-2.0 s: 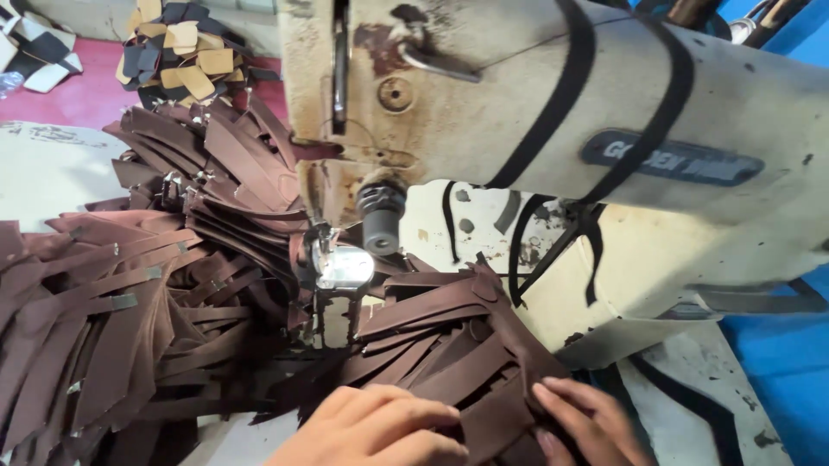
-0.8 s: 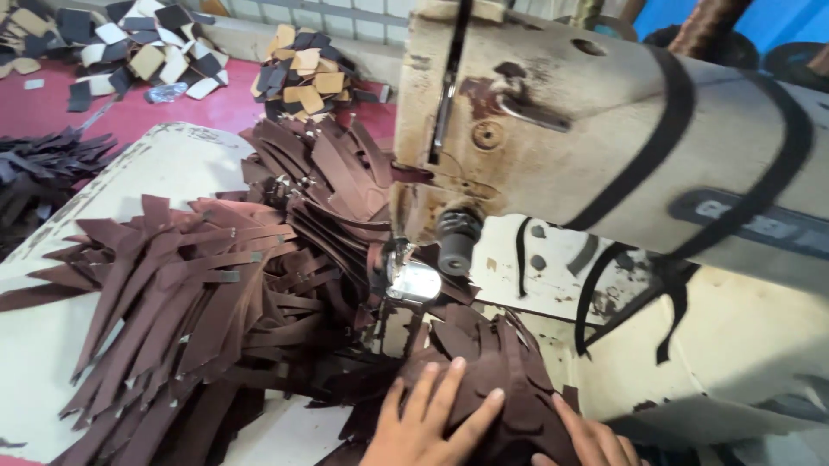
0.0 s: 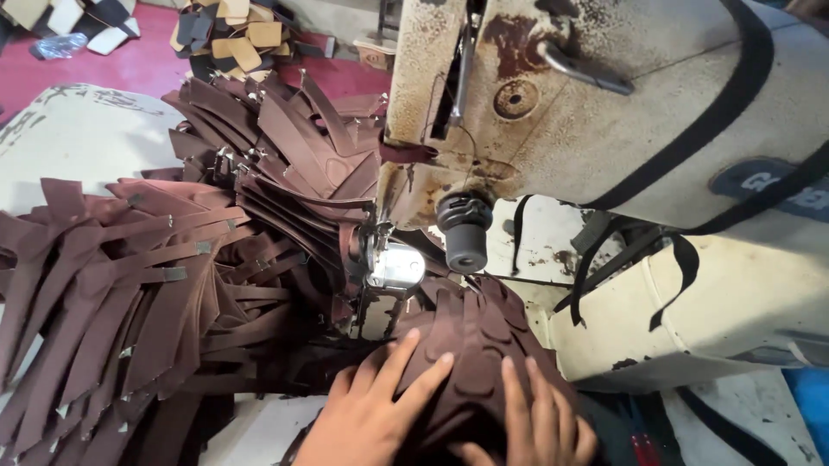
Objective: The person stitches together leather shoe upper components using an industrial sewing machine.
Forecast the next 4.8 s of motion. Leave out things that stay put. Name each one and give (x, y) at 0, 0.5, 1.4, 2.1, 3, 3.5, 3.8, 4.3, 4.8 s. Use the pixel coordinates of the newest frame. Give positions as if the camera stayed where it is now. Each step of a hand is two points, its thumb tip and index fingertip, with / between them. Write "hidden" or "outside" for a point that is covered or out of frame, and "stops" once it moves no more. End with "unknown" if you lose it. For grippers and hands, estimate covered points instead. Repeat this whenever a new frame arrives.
stack of brown leather straps: (473, 382) (442, 398) (371, 395) stops
brown Y-shaped leather strap: (475, 375) (450, 399) (379, 388) (382, 326) (373, 265) (361, 264) (370, 272) (390, 275) (368, 279)
left hand: (407, 418)/(441, 361) outside/(404, 395) (378, 299)/(386, 336) (361, 325)/(366, 292) (357, 255)/(380, 248) (358, 276)/(360, 255) (344, 282)/(335, 265) (342, 258)/(340, 242) (342, 252)/(360, 249)
right hand: (473, 434)/(511, 371) (477, 434)/(497, 386) (396, 433)/(414, 365) (411, 403)/(428, 341) (388, 344)/(407, 277) (401, 336)/(408, 278) (383, 385)/(400, 316) (416, 378)/(431, 322) (403, 389)/(424, 326)

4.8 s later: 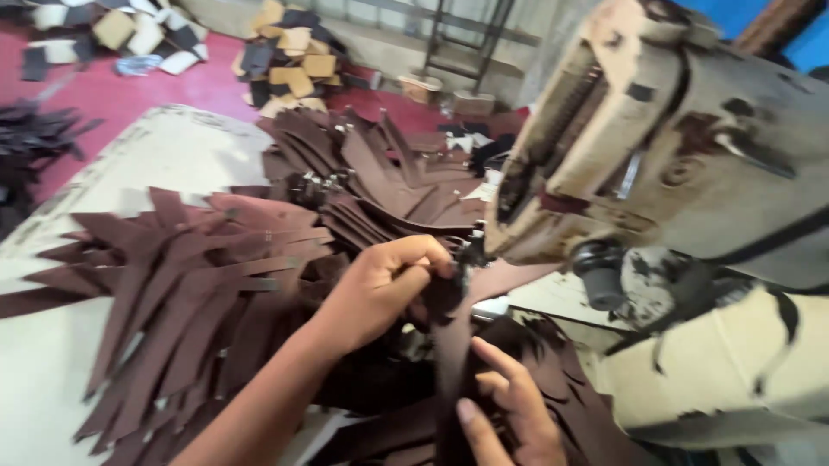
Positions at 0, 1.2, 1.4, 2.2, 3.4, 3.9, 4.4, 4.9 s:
brown Y-shaped leather strap: (448, 300) (455, 296) (461, 292) (441, 294) (445, 257) (453, 254) (451, 238) (451, 238)
brown Y-shaped leather strap: hidden hidden hidden hidden hidden (506, 423) (499, 426) (438, 410)
left hand: (433, 274)/(448, 273) (421, 283)/(411, 291) (422, 285)/(412, 295) (433, 332)/(414, 346) (432, 357)/(436, 325) (434, 315)/(436, 285) (448, 419)/(427, 407) (457, 332)/(456, 372)
right hand: (473, 407)/(494, 348) (509, 387)/(504, 334) (521, 369)/(505, 321) (538, 296)/(516, 272) (486, 359)/(474, 310) (461, 454)/(488, 402) (478, 445)/(485, 437) (476, 449)/(476, 417)

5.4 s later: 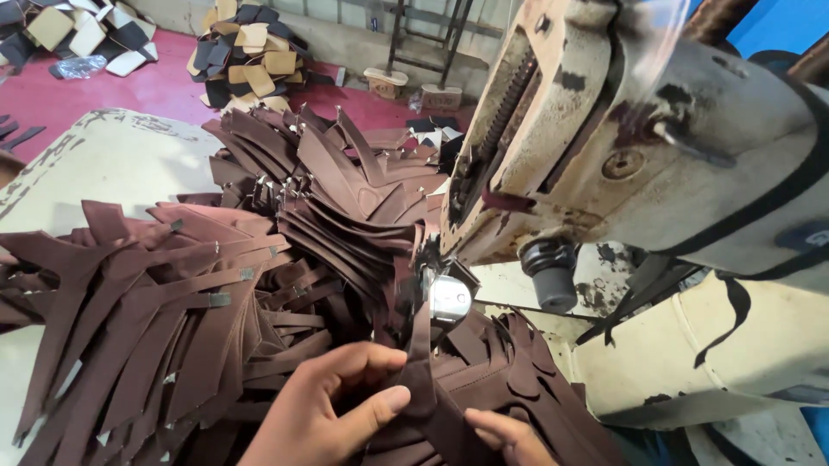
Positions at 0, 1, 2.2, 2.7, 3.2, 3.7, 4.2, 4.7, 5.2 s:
brown Y-shaped leather strap: (420, 392) (417, 314) (416, 294) (416, 296) (405, 291) (405, 297) (403, 288) (407, 256) (401, 256)
left hand: (401, 391)/(401, 373) (399, 305)/(410, 273) (401, 281)/(386, 282) (395, 284)/(390, 280) (391, 318)/(378, 324) (407, 340)/(394, 352) (411, 343)/(402, 347) (407, 375)/(409, 342) (384, 351)/(389, 323)
right hand: (488, 454)/(472, 419) (441, 384)/(461, 331) (452, 385)/(454, 330) (473, 361)/(466, 318) (494, 302)/(466, 278) (480, 306)/(470, 277) (443, 366)/(439, 301) (449, 366)/(435, 312) outside/(526, 418)

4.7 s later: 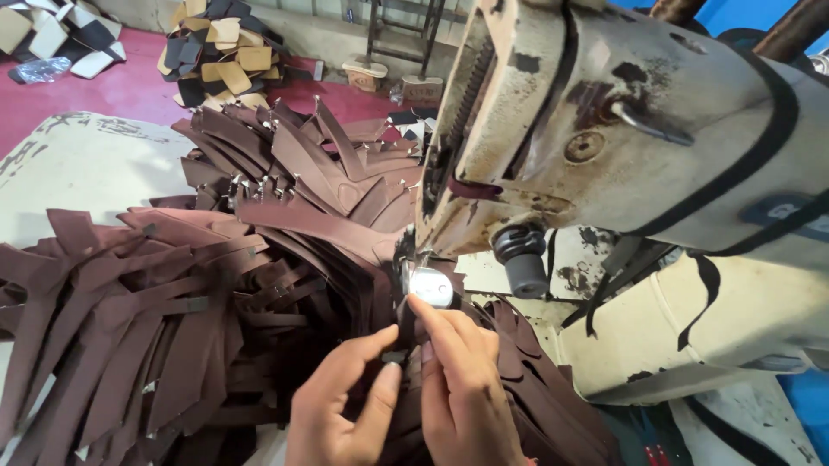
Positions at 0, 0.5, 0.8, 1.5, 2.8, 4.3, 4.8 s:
brown Y-shaped leather strap: (386, 250) (380, 250) (395, 192) stops
brown Y-shaped leather strap: hidden (500, 422) (484, 430) (400, 402) (396, 312) (404, 299) (400, 308)
left hand: (392, 369)/(392, 336) (367, 347)/(371, 318) (380, 349)/(378, 324) (398, 318)/(410, 361) (376, 297)/(388, 270) (383, 284)/(398, 268) (385, 297)/(393, 284)
right hand: (434, 358)/(417, 305) (486, 455)/(516, 403) (497, 459)/(515, 433) (434, 449)/(431, 412) (418, 385)/(442, 325) unknown

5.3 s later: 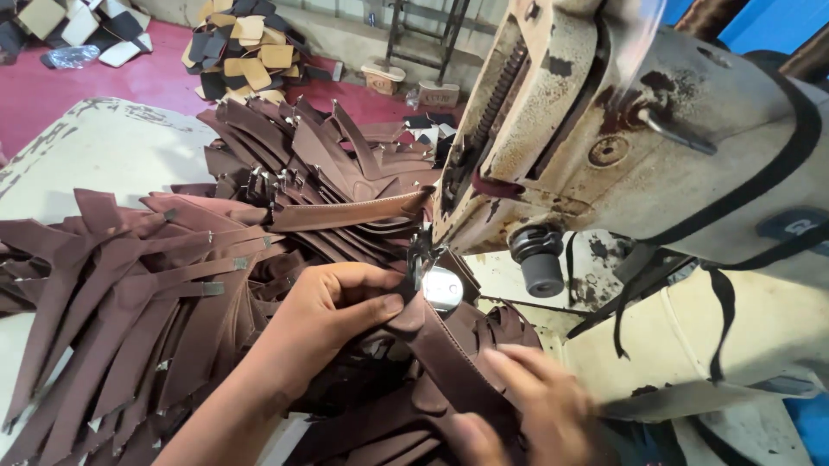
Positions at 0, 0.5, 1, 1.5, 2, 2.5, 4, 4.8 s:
brown Y-shaped leather strap: (408, 317) (411, 308) (400, 289) (397, 289) (393, 296) (402, 297) (380, 292) (386, 285)
left hand: (396, 303)/(406, 290) (399, 289)/(413, 273) (396, 294)/(413, 278) (386, 299)/(375, 286) (360, 272)/(361, 259) (375, 271)/(372, 272) (363, 327)/(359, 324) (388, 346)/(389, 342)

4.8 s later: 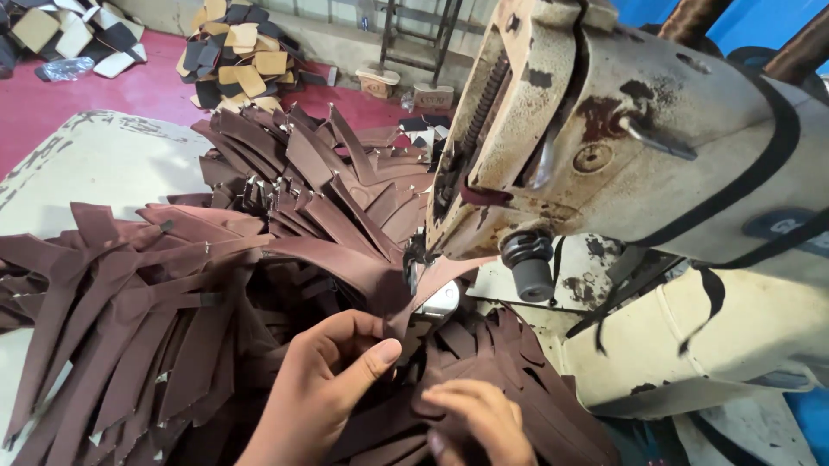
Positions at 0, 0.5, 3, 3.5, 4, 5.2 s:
brown Y-shaped leather strap: (392, 291) (395, 290) (409, 239) (395, 240) stops
red-handled scissors: hidden hidden outside hidden hidden (658, 413)
left hand: (396, 353)/(396, 348) (398, 368)/(396, 348) (405, 250)/(413, 228) (403, 257)/(409, 236) (411, 306)/(402, 291) (454, 306)/(450, 302)
right hand: (433, 432)/(428, 400) (430, 355)/(422, 307) outside unknown

